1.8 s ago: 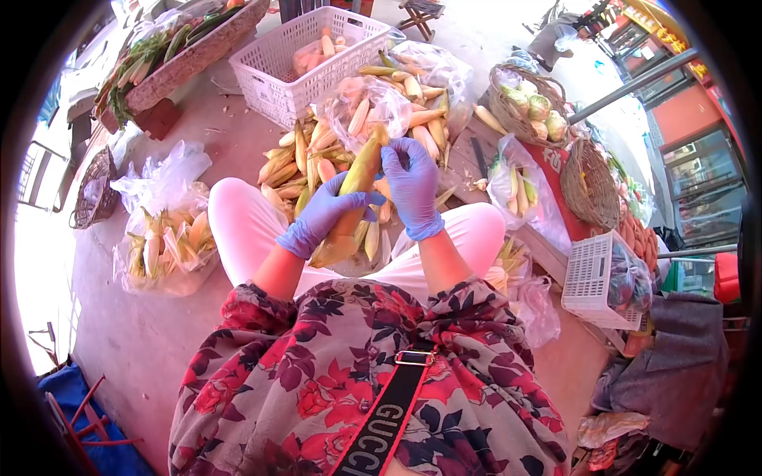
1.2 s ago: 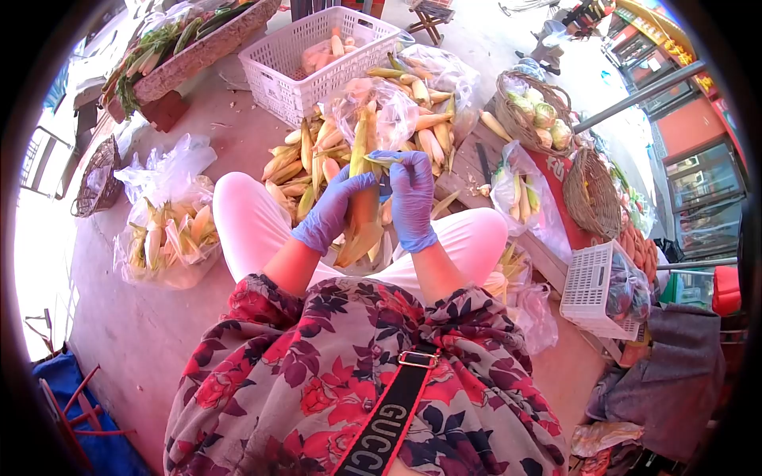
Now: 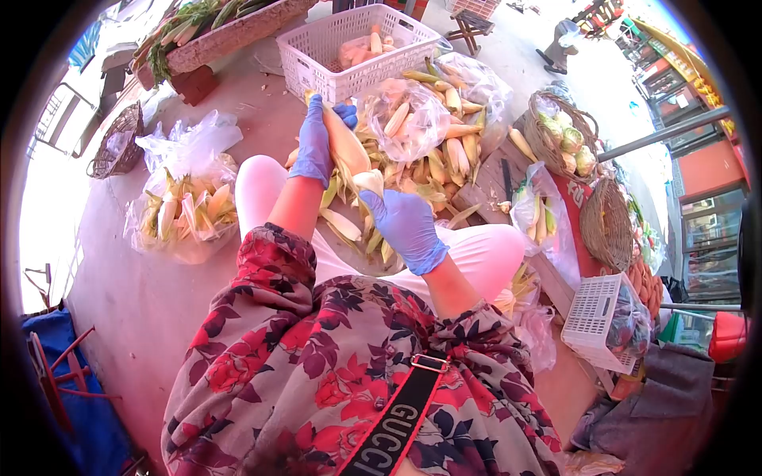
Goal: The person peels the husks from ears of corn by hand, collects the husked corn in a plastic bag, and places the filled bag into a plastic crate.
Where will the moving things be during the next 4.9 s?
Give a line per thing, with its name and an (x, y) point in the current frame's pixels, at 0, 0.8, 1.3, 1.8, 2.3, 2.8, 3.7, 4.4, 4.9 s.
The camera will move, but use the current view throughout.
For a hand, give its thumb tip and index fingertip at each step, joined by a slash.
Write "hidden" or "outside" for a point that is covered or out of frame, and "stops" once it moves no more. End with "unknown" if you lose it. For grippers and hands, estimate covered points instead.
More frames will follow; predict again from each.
ear of corn with pale yellow husk: (344, 145) (366, 137) (380, 130) (481, 142) (390, 152) (377, 146) (371, 156) (438, 181) (466, 213)
bunch of green corn husks: hidden hidden hidden hidden (444, 159) (387, 199) (389, 204) (543, 318) hidden
left hand: (313, 96)/(338, 104) (334, 100)/(366, 93) (332, 113)/(346, 124) (374, 191)/(379, 203) (390, 132)/(396, 132) (387, 150)/(382, 134) (364, 160)/(394, 159) (432, 179)/(445, 186) (469, 220)/(468, 214)
right hand: (365, 197)/(386, 211) (397, 167)/(373, 164) (395, 168)/(393, 155) (502, 145)/(469, 134) (443, 158)/(428, 150) (365, 207)/(368, 216) (361, 224)/(368, 207) (536, 323)/(536, 332) (531, 228)/(521, 219)

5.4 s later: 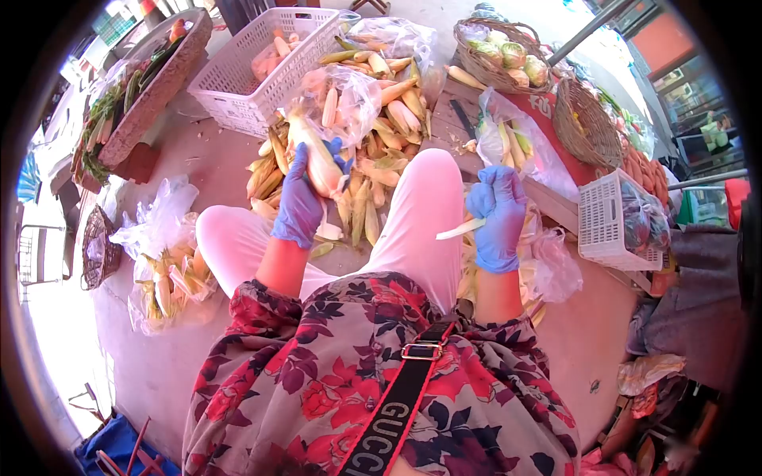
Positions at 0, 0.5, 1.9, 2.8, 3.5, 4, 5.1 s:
ear of corn with pale yellow husk: (314, 155) (459, 137) (470, 130) hidden hidden hidden (480, 137)
ear of corn with patchy kernels: hidden hidden hidden (247, 155) (247, 155) (252, 163) (327, 126)
left hand: (300, 147)/(326, 142) (447, 158)/(444, 144) (259, 139)/(261, 138) (197, 144)/(200, 139) (168, 162)/(171, 156) (162, 167)/(166, 165) (346, 141)/(334, 129)
right hand: (500, 169)/(484, 178) (455, 199)/(458, 169) (474, 113)/(483, 116) (285, 207)/(301, 208) (245, 172)/(250, 168) (251, 173)/(254, 165) (363, 109)/(353, 104)

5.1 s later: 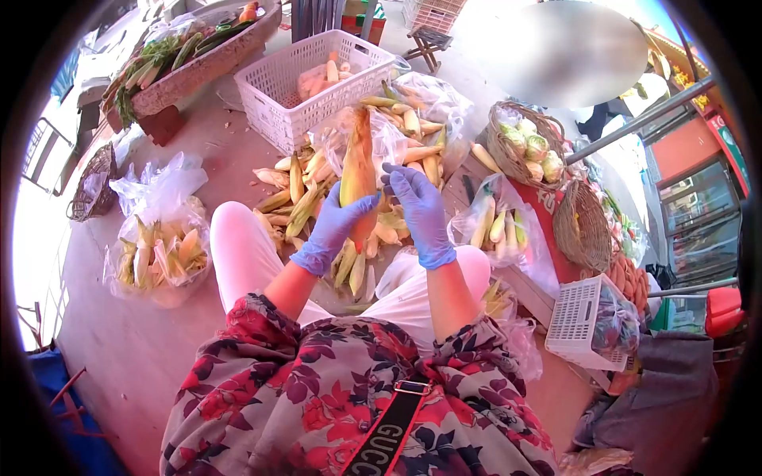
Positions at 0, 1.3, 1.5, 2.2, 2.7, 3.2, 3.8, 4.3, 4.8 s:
ear of corn with patchy kernels: (360, 178) (337, 190) (322, 198) (326, 203) (320, 199) (318, 177) (374, 178) (365, 182) (317, 202)
left hand: (373, 198)/(363, 182) (324, 208)/(327, 198) (278, 162)/(296, 151) (305, 152)/(320, 156) (299, 152)/(305, 153) (276, 132)/(297, 134) (308, 178)/(311, 196) (348, 217)/(335, 202) (329, 204)/(330, 195)
right hand: (397, 176)/(390, 168) (354, 182)/(350, 182) (344, 187)/(336, 176) (348, 180)/(334, 174) (348, 222)/(340, 238) (327, 193)/(347, 177) (388, 149)/(380, 166) (352, 165)/(369, 175) (326, 238)/(344, 217)

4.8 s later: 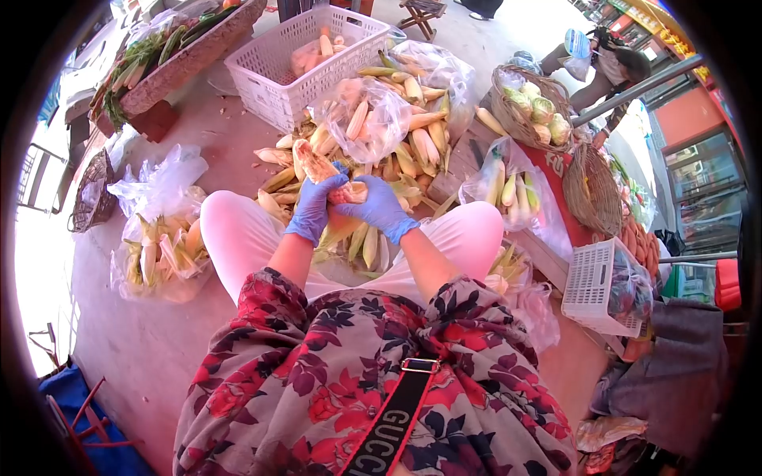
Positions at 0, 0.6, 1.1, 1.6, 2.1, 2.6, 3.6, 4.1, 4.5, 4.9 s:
ear of corn with patchy kernels: (326, 174) (336, 153) (329, 154) (344, 155) (354, 144) (344, 148) (348, 143) (345, 198) (327, 134) (366, 169)
bunch of yellowish corn husks: (343, 226) (351, 232) (339, 243) (336, 242) (347, 224) (349, 234) (360, 228) (368, 218) (509, 183) (493, 320)
left hand: (339, 174)/(339, 165) (344, 152)/(355, 144) (346, 154)/(348, 154) (358, 159)/(355, 159) (371, 149)/(368, 137) (364, 158)/(362, 150) (364, 152)/(361, 135) (349, 214)/(357, 209) (311, 114)/(345, 112) (358, 137)/(390, 155)
right hand: (339, 210)/(355, 188) (351, 191)/(345, 175) (324, 210)/(326, 196) (327, 206)/(329, 198) (345, 188)/(342, 167) (327, 201)/(325, 187) (342, 190)/(342, 176) (385, 223)/(381, 215) (513, 178)/(528, 169) (532, 217)/(539, 213)

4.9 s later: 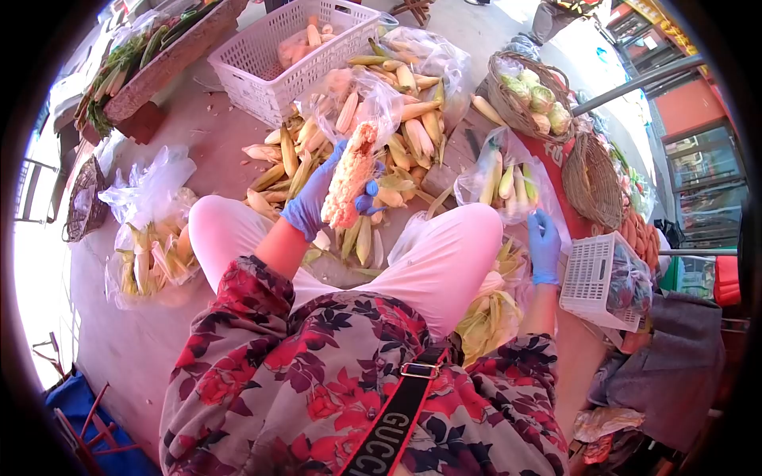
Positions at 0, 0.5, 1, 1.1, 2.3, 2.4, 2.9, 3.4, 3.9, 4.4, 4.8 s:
ear of corn with patchy kernels: (350, 176) (353, 197) (330, 186) (325, 178) (366, 182) (357, 173) (324, 161) (323, 160) (317, 146) (331, 166) (318, 152)
left hand: (340, 141)/(376, 160) (349, 201)/(355, 196) (329, 191)/(345, 181) (316, 179)/(340, 171) (338, 190)/(353, 182) (346, 191)/(357, 174) (304, 169)/(334, 166) (315, 177)/(333, 163) (298, 161)/(323, 149) (313, 148)/(321, 140) (288, 118)/(283, 132)
right hand: (531, 218)/(538, 213) (362, 148)/(371, 161) (386, 143)/(374, 174) (388, 142)/(370, 168) (369, 174)/(361, 175) (362, 174)/(359, 168) (377, 183)/(371, 196) (340, 179)/(344, 174) (340, 241)/(347, 231) (322, 194)/(329, 188) (306, 144)/(298, 170)

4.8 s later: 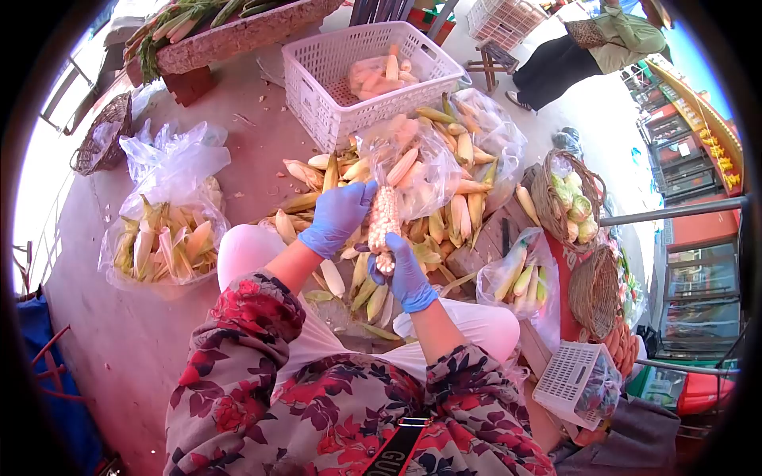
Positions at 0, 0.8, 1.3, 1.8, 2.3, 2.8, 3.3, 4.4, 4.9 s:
ear of corn with patchy kernels: (385, 226) (410, 173) (410, 173) (410, 173) (410, 173) (410, 173) (410, 173) (410, 173) hidden
ear of corn with yellow-green husk: hidden (339, 212) (339, 212) (339, 212) (339, 212) (339, 212) (339, 212) (307, 192) (398, 187)
left hand: (374, 188)/(361, 196) (361, 199)/(357, 199) (366, 226)/(366, 212) (356, 217)/(358, 202) (357, 206)/(356, 191) (319, 185)/(318, 176) (251, 132)/(249, 121) (244, 137)/(240, 128) (409, 221)/(403, 193)
right hand: (391, 233)/(369, 251) (359, 218)/(357, 226) (457, 272)/(462, 275) (413, 150)/(418, 156) (413, 147)/(417, 146) (456, 190)/(459, 189) (495, 276)/(503, 267) (318, 195)/(322, 180) (416, 231)/(426, 212)

